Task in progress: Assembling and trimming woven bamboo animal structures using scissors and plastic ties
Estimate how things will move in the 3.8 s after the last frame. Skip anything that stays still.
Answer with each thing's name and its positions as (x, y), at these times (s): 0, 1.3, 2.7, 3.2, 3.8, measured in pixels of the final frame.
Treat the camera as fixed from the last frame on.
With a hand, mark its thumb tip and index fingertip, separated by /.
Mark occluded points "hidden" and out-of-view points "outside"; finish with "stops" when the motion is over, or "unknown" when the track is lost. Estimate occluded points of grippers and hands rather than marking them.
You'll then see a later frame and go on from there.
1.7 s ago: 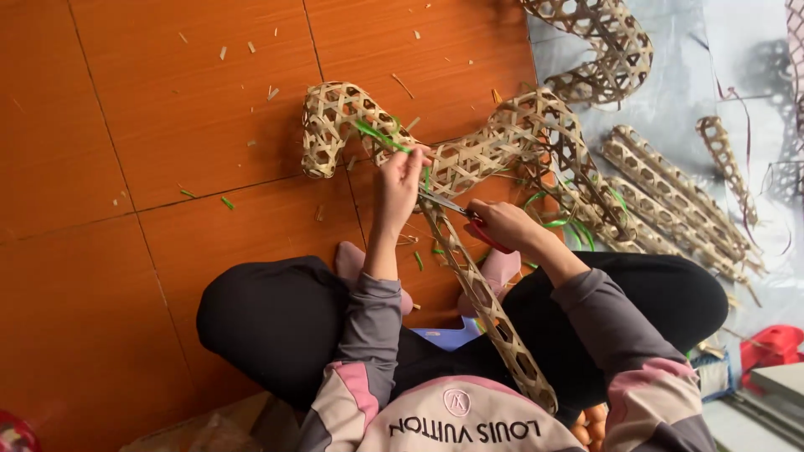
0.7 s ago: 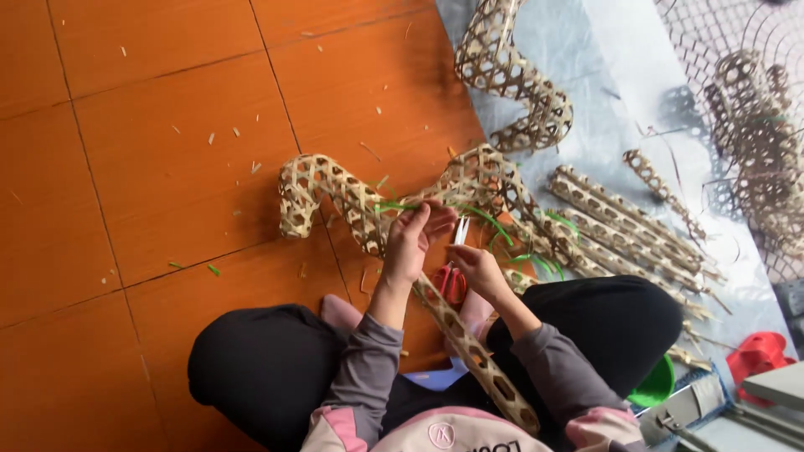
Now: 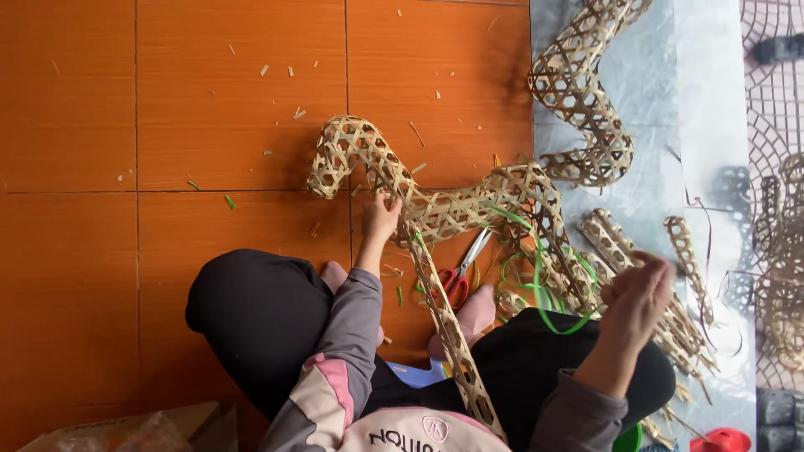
woven bamboo horse frame: (437, 213) (494, 104) (467, 115) (478, 112) (486, 97)
green plastic tie strip: (543, 295) (451, 149) (461, 152) (472, 130) (465, 127)
left hand: (396, 197)/(390, 200) (441, 159)/(438, 144) (440, 115)/(449, 124) (452, 125)/(468, 118) (441, 108)/(453, 97)
right hand: (657, 261)/(637, 258) (449, 150)/(445, 114) (492, 160)/(487, 162) (495, 150)/(493, 152) (475, 145)/(465, 104)

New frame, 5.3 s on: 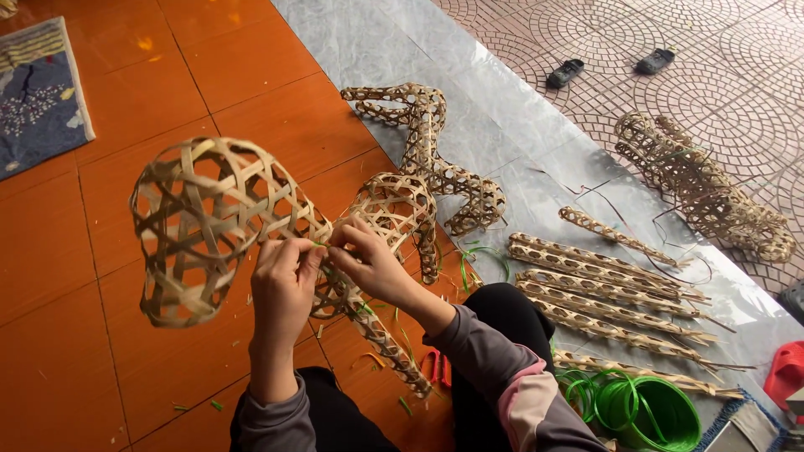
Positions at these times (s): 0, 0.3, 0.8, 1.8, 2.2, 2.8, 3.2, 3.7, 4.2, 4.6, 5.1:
woven bamboo horse frame: (324, 236) (328, 229) (327, 226) (335, 230) (321, 219) (323, 212) (308, 219) (310, 223) (315, 221) (316, 223) (324, 219)
green plastic tie strip: (322, 241) (315, 236) (285, 329) (310, 329) (288, 326) (359, 290) (385, 249) (396, 241) (403, 268) (437, 311) (421, 261)
left hand: (320, 248)/(316, 255) (320, 253)/(314, 254) (314, 257)/(305, 262) (298, 263)/(295, 277) (323, 251)/(324, 265) (317, 251)/(324, 250) (320, 257)/(322, 252) (314, 248)/(314, 238) (317, 251)/(305, 230) (312, 257)/(317, 250) (316, 251)/(318, 254)
right hand: (329, 251)/(332, 256) (318, 263)/(315, 266) (319, 262)/(320, 265) (335, 238)/(343, 241) (340, 239)/(334, 241) (350, 248)/(344, 245) (346, 262)/(328, 259) (327, 255)/(318, 254) (335, 248)/(328, 247) (320, 253)/(314, 256) (340, 220)/(344, 229)

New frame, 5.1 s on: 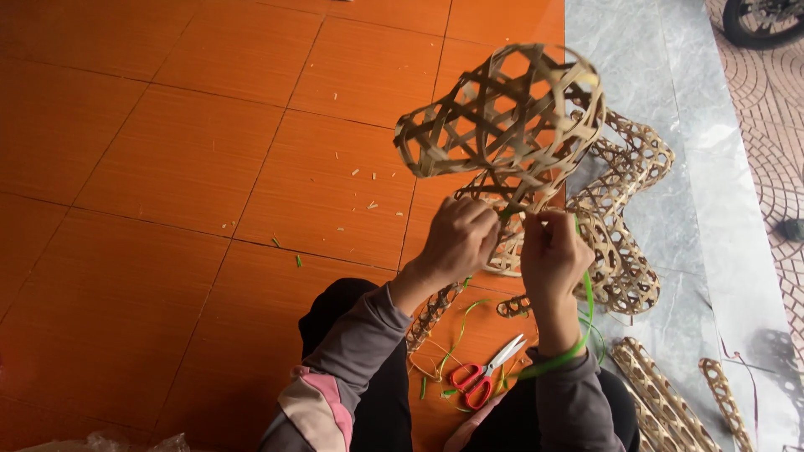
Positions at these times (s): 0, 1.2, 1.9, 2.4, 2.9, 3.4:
woven bamboo horse frame: (528, 201) (509, 207) stops
red-handled scissors: (486, 372) (486, 377) (488, 357) (486, 271) (487, 241) (467, 350)
green plastic tie strip: (588, 308) (473, 182) (471, 185) (476, 188) hidden hidden
left hand: (497, 222)/(495, 225) (466, 191)/(466, 192) (464, 191)/(461, 195) (469, 191)/(465, 202) (473, 203)/(470, 213) (466, 222)/(481, 218)
right hand: (539, 212)/(537, 223) (482, 376)/(492, 376) (471, 351)/(470, 356) (485, 279)/(463, 277) (494, 246)/(463, 251) (456, 352)/(467, 356)

